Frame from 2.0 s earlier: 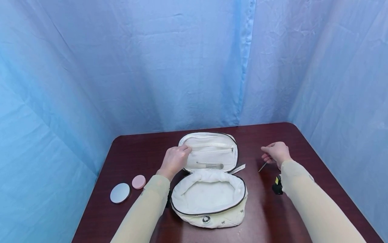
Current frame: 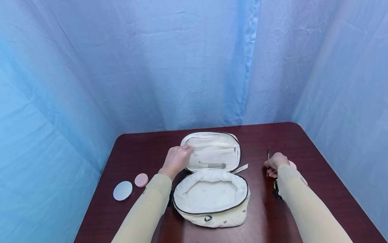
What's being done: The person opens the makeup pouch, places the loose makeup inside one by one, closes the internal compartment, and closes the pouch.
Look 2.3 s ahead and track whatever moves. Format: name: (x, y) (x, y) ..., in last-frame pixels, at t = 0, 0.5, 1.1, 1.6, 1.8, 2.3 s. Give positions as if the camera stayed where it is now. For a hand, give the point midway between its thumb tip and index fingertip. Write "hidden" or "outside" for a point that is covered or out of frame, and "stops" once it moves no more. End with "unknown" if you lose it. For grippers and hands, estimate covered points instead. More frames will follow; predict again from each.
thin makeup brush: (268, 161) (270, 159) (265, 149) (261, 144) (256, 141) (244, 137)
right hand: (267, 168) (269, 167) (262, 155) (257, 149) (252, 146) (240, 141)

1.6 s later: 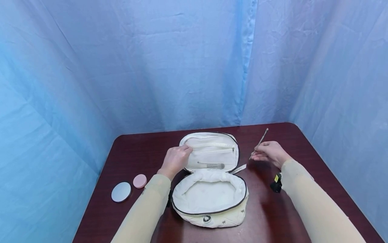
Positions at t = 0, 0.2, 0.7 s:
thin makeup brush: (259, 144) (255, 142) (242, 137)
right hand: (255, 149) (250, 146) (238, 141)

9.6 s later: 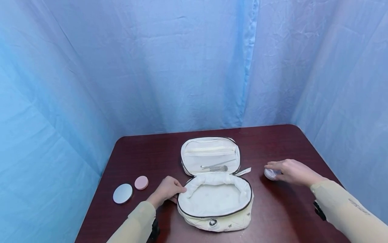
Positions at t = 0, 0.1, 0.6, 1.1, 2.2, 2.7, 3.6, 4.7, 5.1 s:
small silver-lidded round jar: (271, 173) (266, 172) (244, 171) (226, 175) (226, 189) (228, 195) (230, 196) stops
right hand: (270, 172) (265, 171) (244, 169) (225, 174) (226, 188) (229, 194) (230, 195) (261, 169) (273, 170)

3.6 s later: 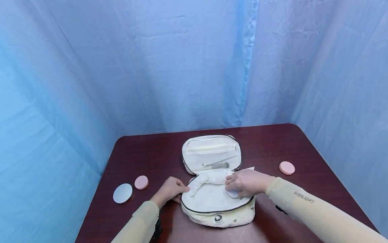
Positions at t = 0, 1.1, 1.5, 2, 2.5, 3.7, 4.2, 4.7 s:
right hand: (233, 192) (263, 165) (274, 166) (282, 169) (284, 169) (284, 168) (283, 168) (280, 167)

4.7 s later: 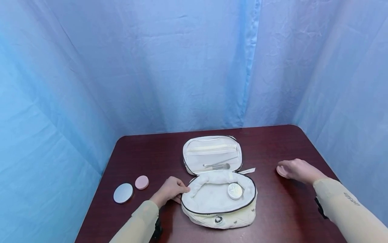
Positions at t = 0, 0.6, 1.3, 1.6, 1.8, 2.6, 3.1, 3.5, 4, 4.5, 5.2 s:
glossy pink round compact: (283, 171) (272, 168) (260, 167) (256, 168) (253, 168) (241, 172) (237, 175) (233, 177) (229, 179) (224, 183) (221, 190)
right hand: (281, 169) (270, 167) (257, 167) (254, 168) (253, 168) (242, 171) (238, 174) (235, 176) (231, 180) (223, 182) (220, 188)

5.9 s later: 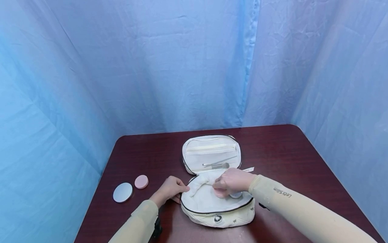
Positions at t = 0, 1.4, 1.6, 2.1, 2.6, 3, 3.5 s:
small pink round compact: (141, 182) hidden hidden (144, 181) (144, 181) (145, 181) (155, 175)
left hand: (190, 191) (155, 171) (150, 174) (148, 180) (148, 180) (149, 179) (160, 172)
right hand: (222, 190) (243, 171) (247, 171) (251, 176) (250, 181) stops

